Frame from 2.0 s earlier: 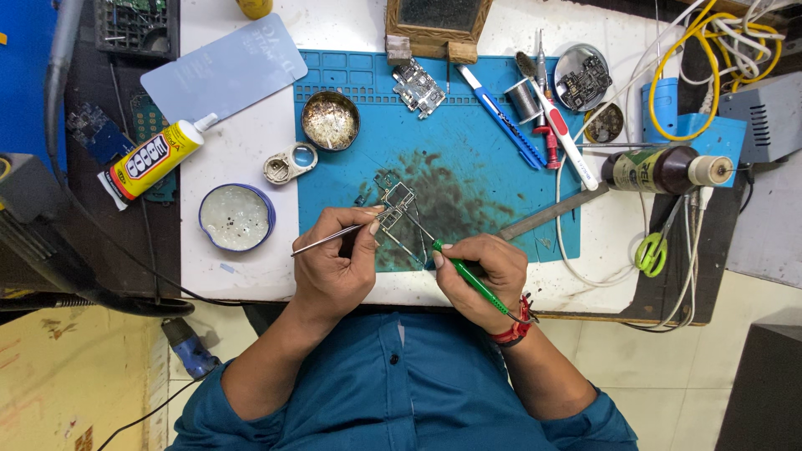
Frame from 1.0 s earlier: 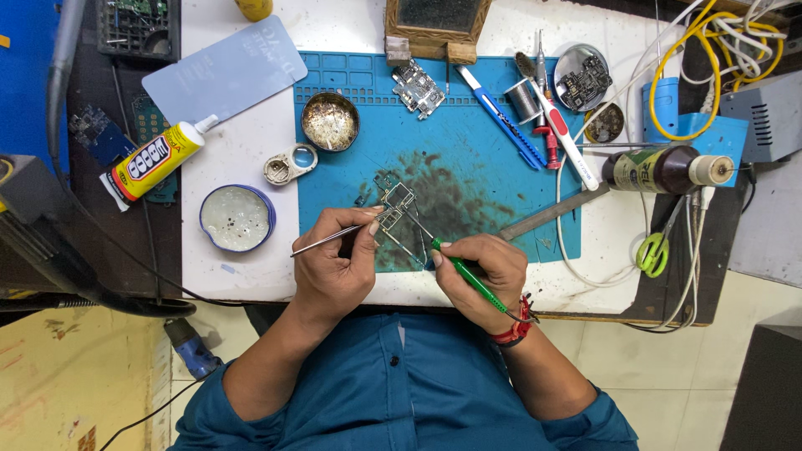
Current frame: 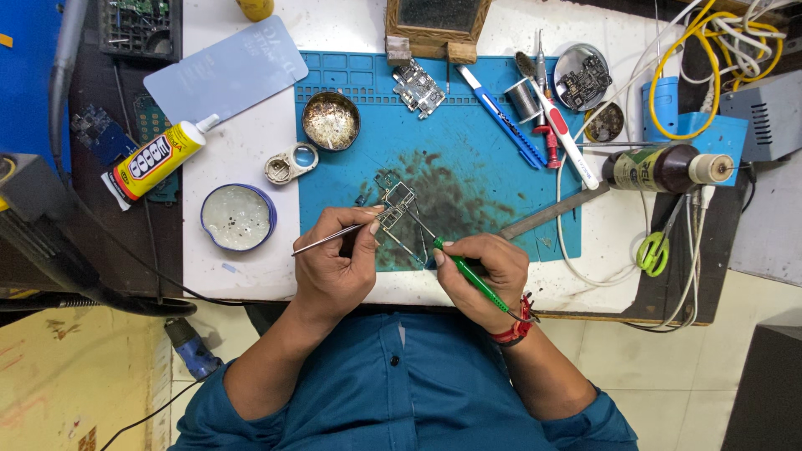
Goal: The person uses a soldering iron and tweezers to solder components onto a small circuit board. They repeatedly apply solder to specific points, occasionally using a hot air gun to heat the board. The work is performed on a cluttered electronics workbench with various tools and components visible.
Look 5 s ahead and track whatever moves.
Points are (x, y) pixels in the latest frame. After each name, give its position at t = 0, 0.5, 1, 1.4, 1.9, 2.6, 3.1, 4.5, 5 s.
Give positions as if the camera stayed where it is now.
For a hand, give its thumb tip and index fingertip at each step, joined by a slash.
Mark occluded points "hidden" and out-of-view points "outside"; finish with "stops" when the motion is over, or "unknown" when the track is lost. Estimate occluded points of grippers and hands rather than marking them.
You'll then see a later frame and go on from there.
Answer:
green-handled soldering iron: (464, 268) (464, 269) (463, 269) (464, 269) (463, 268) (462, 267) (463, 267) (480, 257) (500, 233)
metal tweezers: (336, 236) (335, 236) (335, 235) (334, 236) (334, 236) (334, 235) (335, 233) (342, 232) (355, 185)
left hand: (374, 222)/(370, 214) (375, 221)/(370, 215) (373, 222)/(369, 216) (373, 223)/(369, 215) (373, 223)/(369, 215) (373, 223)/(369, 215) (375, 220)/(370, 214) (379, 218)/(373, 200) (392, 176)/(390, 158)
right hand: (441, 253)/(447, 248) (441, 255)/(447, 251) (440, 254)/(446, 250) (441, 254)/(447, 249) (441, 253)/(447, 248) (438, 254)/(445, 248) (440, 252)/(446, 248) (459, 239)/(466, 234) (478, 222)/(484, 212)

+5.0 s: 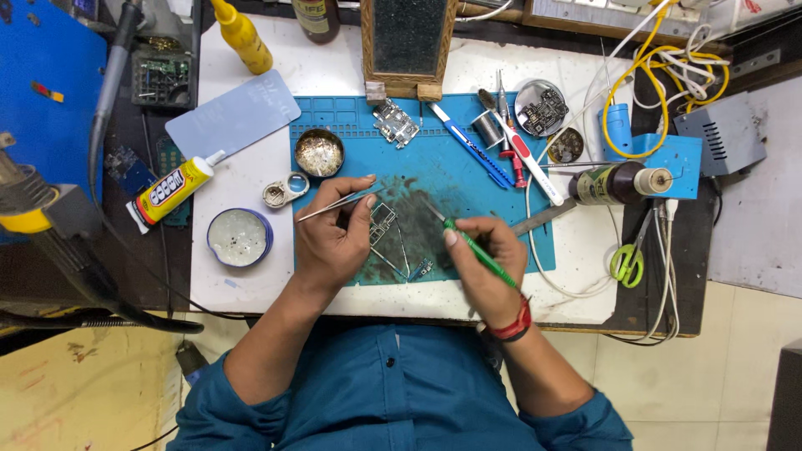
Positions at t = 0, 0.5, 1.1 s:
green-handled soldering iron: (472, 246) (466, 212) (462, 213)
metal tweezers: (338, 204) (350, 206) (355, 202)
right hand: (452, 237)/(457, 227) (448, 206)/(450, 195) (445, 207)/(447, 196)

